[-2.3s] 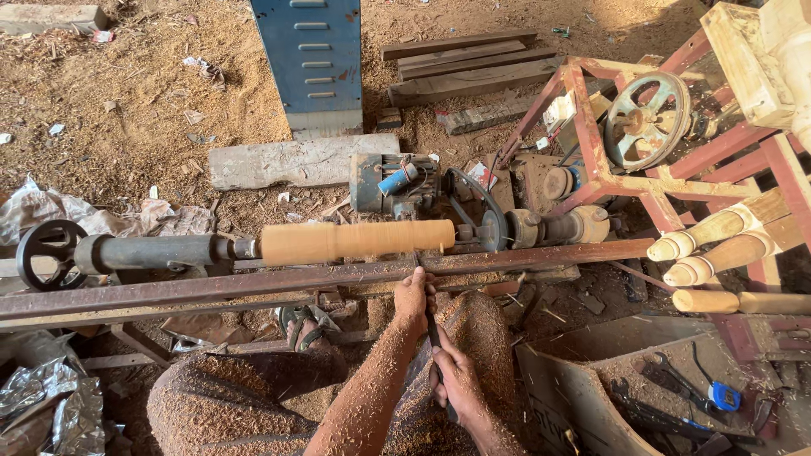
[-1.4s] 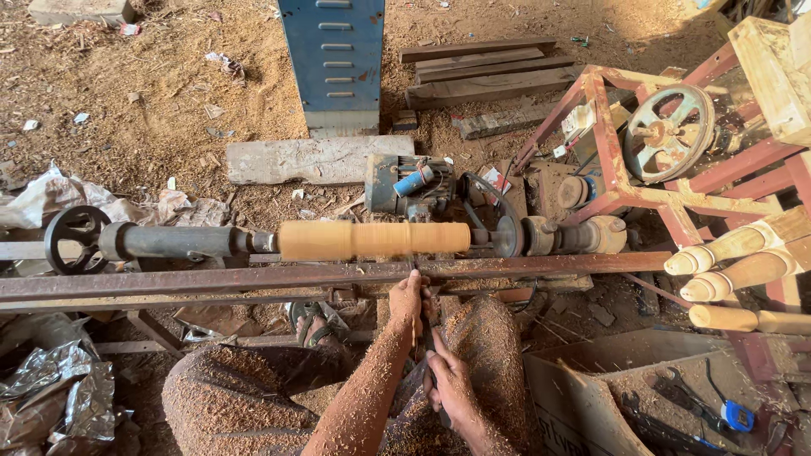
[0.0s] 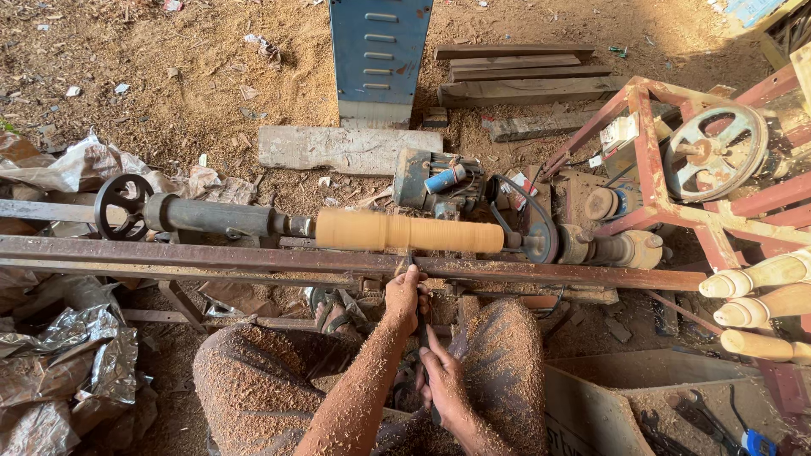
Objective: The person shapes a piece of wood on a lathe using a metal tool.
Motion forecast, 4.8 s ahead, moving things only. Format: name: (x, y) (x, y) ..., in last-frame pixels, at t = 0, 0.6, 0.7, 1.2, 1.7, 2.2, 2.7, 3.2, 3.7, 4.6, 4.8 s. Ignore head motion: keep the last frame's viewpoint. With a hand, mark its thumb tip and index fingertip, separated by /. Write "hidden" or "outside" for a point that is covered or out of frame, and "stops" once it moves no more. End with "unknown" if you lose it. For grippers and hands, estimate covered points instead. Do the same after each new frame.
left hand: (413, 268)/(423, 279) (401, 266)/(411, 277) (399, 266)/(410, 277) (395, 266)/(405, 277) (392, 264)/(404, 275) (392, 262)/(404, 273) (395, 262)/(406, 273) (396, 262)/(408, 272) (395, 262)/(407, 274) (402, 261)/(414, 272) (402, 262)/(414, 273)
right hand: (423, 353)/(429, 328) (411, 351)/(418, 327) (409, 351)/(415, 327) (405, 350)/(412, 326) (409, 347)/(414, 323) (412, 343)/(416, 319) (410, 344)/(415, 320) (417, 343)/(420, 319) (415, 343)/(419, 319) (408, 345)/(412, 320) (408, 346)/(413, 322)

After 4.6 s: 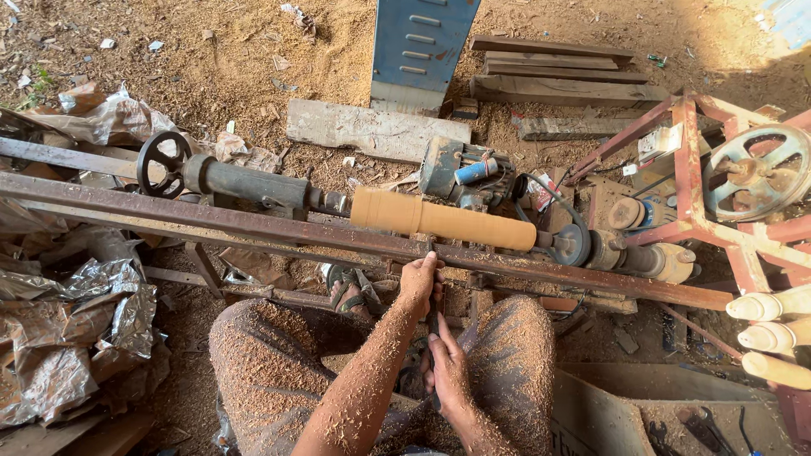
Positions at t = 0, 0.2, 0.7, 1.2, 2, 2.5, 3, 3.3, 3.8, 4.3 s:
long flat metal chisel: (433, 323) (432, 322) (432, 320) (441, 322) (438, 329) (449, 328) (455, 326) (459, 330) (466, 331) (477, 336)
left hand: (431, 253)/(441, 265) (431, 253)/(441, 266) (428, 254)/(437, 267) (441, 257)/(451, 267) (440, 259)/(449, 272) (446, 258)/(456, 270) (455, 258)/(463, 271) (459, 261)/(468, 273) (466, 262)/(475, 275) (478, 267)/(487, 280)
right hand: (433, 337)/(437, 313) (432, 338)/(438, 315) (431, 336)/(437, 315) (436, 339)/(446, 316) (439, 342)/(445, 321) (451, 342)/(456, 319) (457, 344)/(460, 319) (462, 348)/(464, 322) (468, 349)/(472, 324) (478, 352)/(482, 330)

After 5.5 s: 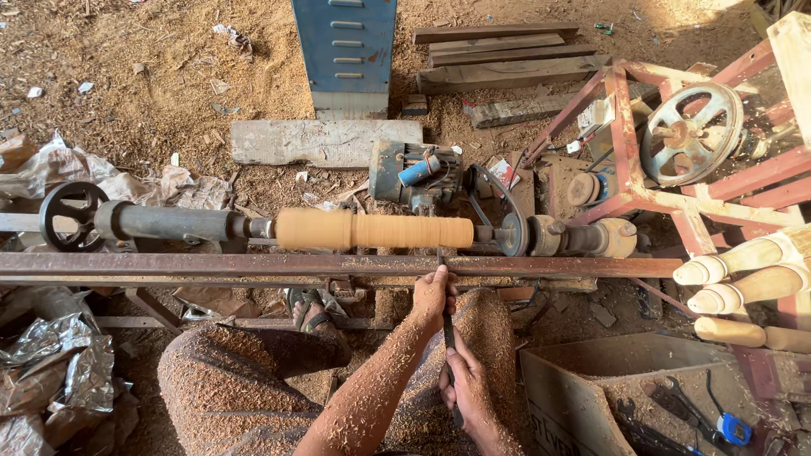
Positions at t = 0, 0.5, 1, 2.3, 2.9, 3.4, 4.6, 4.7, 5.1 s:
long flat metal chisel: (450, 336) (446, 337) (459, 334) (476, 335) (473, 337) (469, 335) (446, 332) (443, 333) (434, 334)
left hand: (442, 266)/(454, 279) (434, 269)/(446, 282) (449, 266)/(460, 277) (469, 267)/(480, 279) (466, 270)/(477, 281) (461, 269)/(471, 281) (438, 266)/(450, 278) (434, 266)/(446, 278) (426, 265)/(437, 278)
right hand: (450, 352)/(453, 327) (449, 358)/(450, 332) (462, 350)/(464, 324) (479, 349)/(479, 324) (475, 350)/(477, 326) (470, 352)/(472, 327) (448, 350)/(451, 324) (445, 350)/(447, 325) (435, 351)/(439, 326)

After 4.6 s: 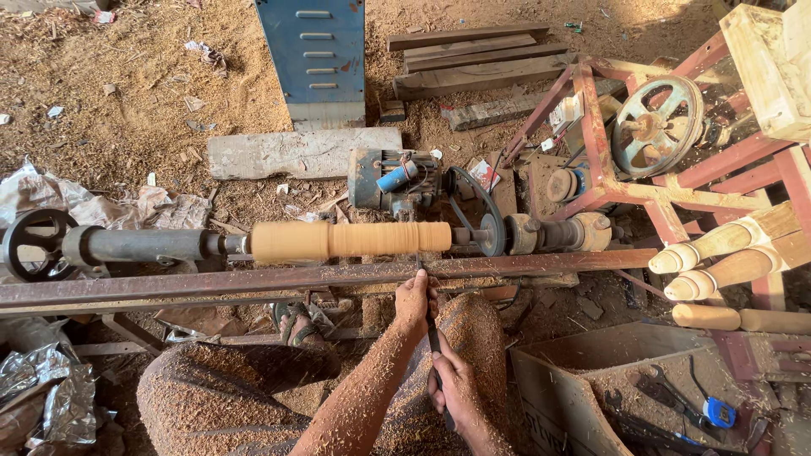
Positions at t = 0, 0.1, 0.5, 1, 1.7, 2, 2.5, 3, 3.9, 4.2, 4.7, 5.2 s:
long flat metal chisel: (433, 338) (430, 339) (421, 341) (413, 340) (400, 340) (394, 338) (384, 339) (375, 340) (403, 333) (441, 338) (419, 295) (440, 332)
left hand: (422, 272)/(435, 283) (418, 272)/(431, 283) (410, 272)/(422, 284) (400, 273)/(412, 282) (386, 272)/(398, 282) (379, 271)/(391, 282) (367, 271)/(379, 282) (357, 273)/(369, 284) (386, 267)/(399, 277) (398, 317)/(424, 289) (435, 326)/(442, 322) (412, 304)/(412, 272)
right hand: (435, 356)/(438, 330) (433, 356)/(435, 331) (424, 358)/(427, 333) (414, 357)/(419, 332) (401, 356)/(405, 330) (396, 356)/(401, 332) (385, 356)/(388, 330) (376, 357)/(380, 332) (402, 354)/(404, 326) (448, 356)/(442, 324) (439, 361)/(430, 345) (443, 357)/(441, 337)

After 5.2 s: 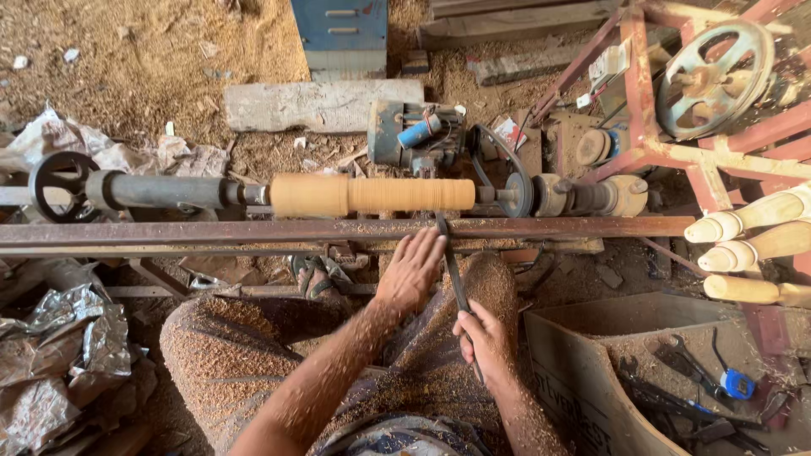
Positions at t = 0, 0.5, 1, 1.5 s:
long flat metal chisel: (459, 294) (461, 298) (466, 291) (476, 293)
left hand: (431, 265)/(433, 231) (437, 264)/(458, 234) (449, 264)/(465, 232) (452, 263)/(472, 234)
right hand: (461, 318)/(458, 299) (461, 312)/(464, 286) (468, 310)/(473, 286) (478, 310)/(483, 289)

